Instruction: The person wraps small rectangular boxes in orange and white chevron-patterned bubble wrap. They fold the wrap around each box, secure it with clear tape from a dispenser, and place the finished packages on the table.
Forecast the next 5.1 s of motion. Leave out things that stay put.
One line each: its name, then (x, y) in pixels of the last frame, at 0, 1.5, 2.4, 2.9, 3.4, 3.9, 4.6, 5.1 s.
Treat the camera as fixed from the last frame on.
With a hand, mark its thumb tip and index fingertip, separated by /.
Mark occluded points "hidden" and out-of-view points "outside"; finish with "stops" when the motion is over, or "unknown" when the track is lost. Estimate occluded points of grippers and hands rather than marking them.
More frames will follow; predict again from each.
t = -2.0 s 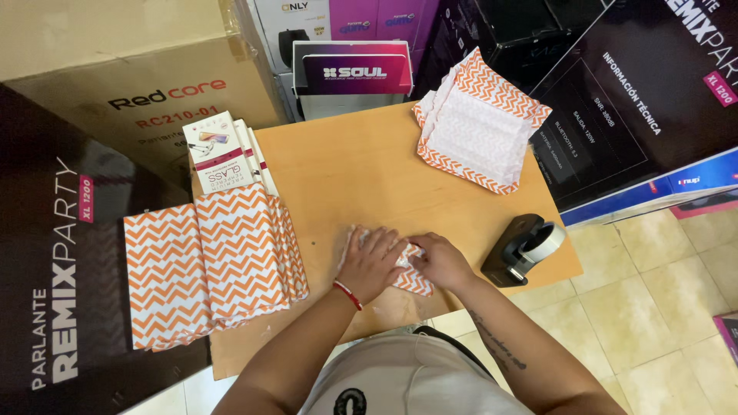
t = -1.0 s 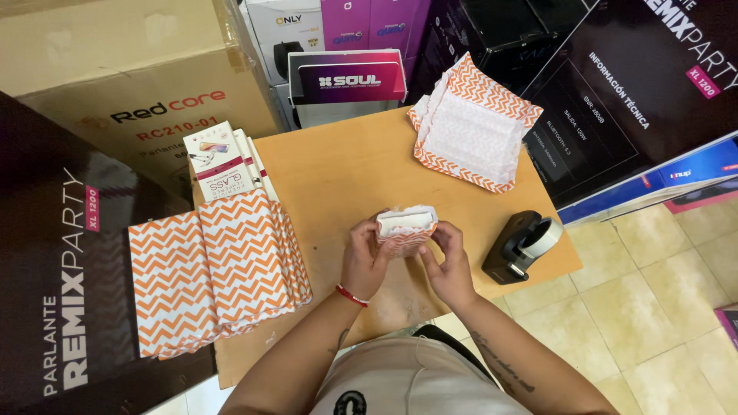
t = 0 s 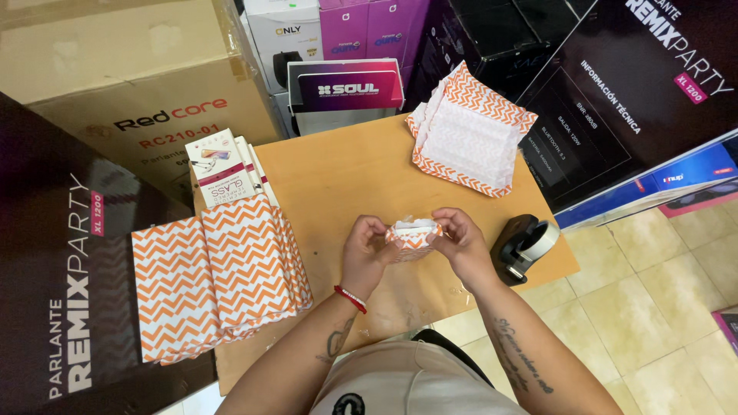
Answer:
orange chevron wrapped package: (413, 239) (413, 236) (425, 240) (419, 236) (419, 237) (419, 240) (425, 246) (426, 248)
left hand: (401, 242)/(390, 237) (417, 246)/(419, 241) (418, 250)/(416, 248) (417, 245)/(402, 232) (417, 249)/(403, 239) (419, 252)/(405, 243) (428, 261)/(418, 253) (432, 259)/(424, 250)
right hand: (430, 235)/(439, 224) (422, 234)/(423, 231) (518, 270)/(513, 269) (504, 289)/(495, 291) (505, 285)/(495, 285) (505, 285)/(494, 284) (436, 259)/(429, 264) (440, 252)/(441, 261)

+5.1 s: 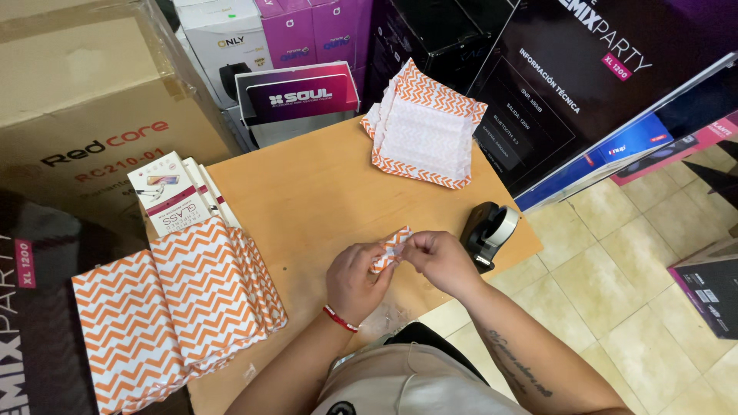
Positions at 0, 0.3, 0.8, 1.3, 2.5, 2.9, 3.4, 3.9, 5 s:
orange chevron wrapped package: (391, 249) (387, 248) (386, 241) (384, 245) (390, 240) (388, 242) (404, 238) (394, 240) (388, 239)
left hand: (397, 260)/(388, 252) (391, 263)/(382, 250) (390, 259)/(384, 247) (371, 230)/(368, 250) (375, 248)/(372, 245) (363, 251)/(362, 248) (399, 229)/(397, 229) (375, 236)/(374, 231) (370, 240)/(372, 237)
right hand: (407, 251)/(409, 260) (396, 253)/(391, 228) (392, 247)/(391, 222) (393, 249)/(388, 226) (395, 247)/(388, 224) (394, 246)/(387, 221) (395, 241)/(389, 226) (395, 246)/(385, 219) (398, 241)/(393, 241)

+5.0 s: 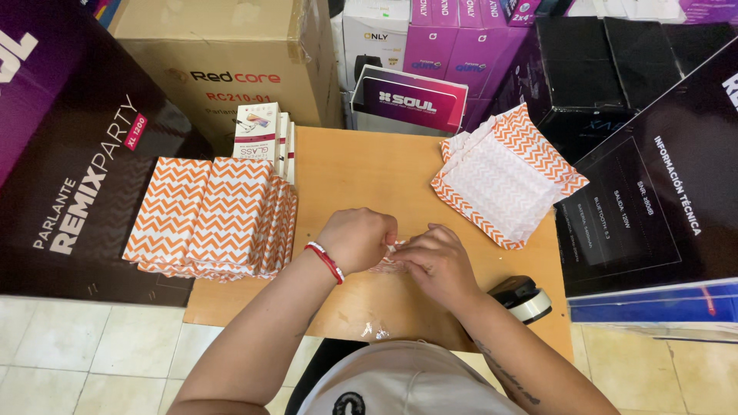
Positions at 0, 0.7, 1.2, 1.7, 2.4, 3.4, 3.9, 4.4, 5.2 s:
orange chevron wrapped package: (393, 254) (391, 253) (384, 257) (387, 252) (317, 177) (162, 200) stops
orange chevron bubble wrap sheet: (507, 178) (507, 178) (507, 178) (507, 178) (507, 178) (507, 178) (504, 175) (509, 178) (448, 220)
left hand: (381, 247)/(385, 246) (381, 249)/(384, 234) (385, 250)/(385, 244) (378, 236)/(378, 244) (275, 232)/(266, 218) (211, 224)/(199, 211) (380, 258)/(384, 255) (445, 257)/(453, 231) (402, 230)/(387, 200)
right hand: (401, 260)/(394, 257) (395, 263)/(391, 260) (396, 263)/(392, 261) (397, 267)/(390, 266) (394, 279)/(387, 270) (406, 318)/(400, 292) (488, 247)/(496, 220) (502, 231)/(505, 229) (414, 265)/(412, 236)

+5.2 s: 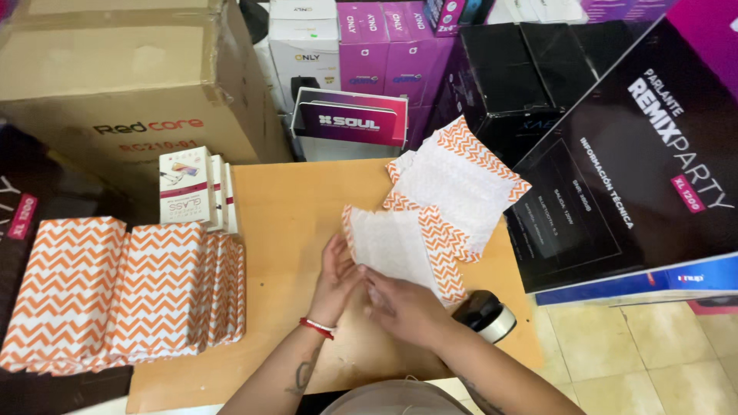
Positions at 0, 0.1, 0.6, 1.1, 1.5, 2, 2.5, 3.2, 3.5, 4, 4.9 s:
orange chevron bubble wrap sheet: (400, 256) (396, 264) (346, 284) (344, 289) (345, 298) (347, 300) (343, 301) (344, 301) (343, 304) (325, 308) (320, 305)
white tempered glass box: (184, 188) (184, 188) (184, 188) (186, 185) (198, 191) (315, 146) (340, 297) (344, 303) (345, 302) (343, 304) (329, 302)
left hand: (357, 267)/(339, 235) (333, 281)/(306, 251) (293, 233)/(268, 204) (234, 182)/(217, 160) (218, 181)/(211, 177) (301, 182)/(285, 140) (331, 300)/(337, 297) (334, 317)/(336, 308) (338, 321)/(335, 290) (342, 323)/(324, 282) (295, 307)/(275, 285)
right hand: (375, 304)/(368, 272) (362, 333)/(361, 292) (355, 340)/(338, 309) (370, 347)/(365, 325) (370, 348)/(366, 330) (369, 343)/(365, 328) (393, 334)/(392, 319) (401, 325)/(398, 311) (416, 311)/(425, 276) (372, 310)/(380, 307) (353, 324)/(343, 294)

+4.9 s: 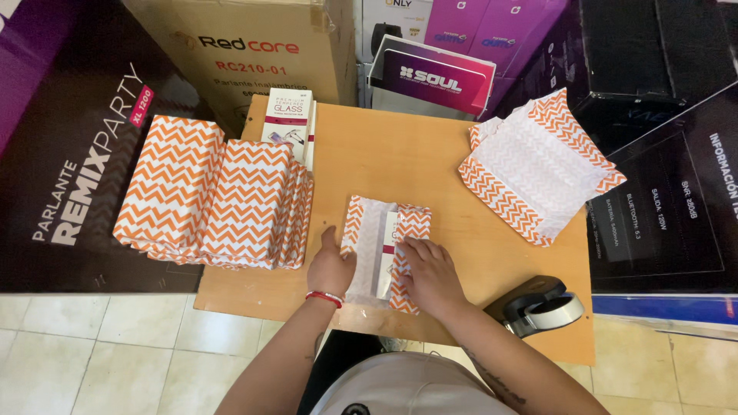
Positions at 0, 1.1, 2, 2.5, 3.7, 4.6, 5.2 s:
orange chevron bubble wrap sheet: (385, 255) (405, 256) (413, 252) (423, 244) (426, 246) stops
left hand: (353, 253)/(336, 229) (397, 282)/(412, 240) (399, 272)/(405, 245) (403, 269)/(408, 239) (409, 253)/(413, 234) stops
right hand: (405, 282)/(401, 252) (418, 280)/(415, 243) (446, 295)/(448, 273) (524, 338)/(519, 335) (490, 339)/(479, 339) (488, 341)/(477, 340) (440, 315)/(445, 307)

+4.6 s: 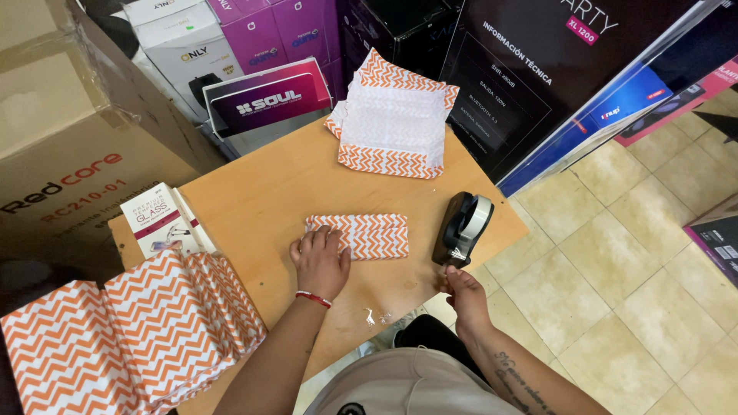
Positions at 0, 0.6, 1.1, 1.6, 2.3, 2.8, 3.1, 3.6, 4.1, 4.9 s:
orange chevron bubble wrap sheet: (356, 236) (359, 240) (361, 255) stops
left hand: (348, 253)/(340, 237) (349, 253)/(339, 237) (356, 269)/(345, 257) (362, 286)/(345, 244) (356, 272)/(346, 258) (352, 266)/(345, 258) stops
right hand: (452, 272)/(445, 278) (405, 282)/(405, 272) (375, 266)/(370, 225) (373, 265)/(364, 229) (371, 259)/(361, 230) (369, 254)/(370, 255) (364, 251)/(372, 253) (364, 250)/(375, 245) (375, 245)/(388, 238) (395, 253)/(398, 236)

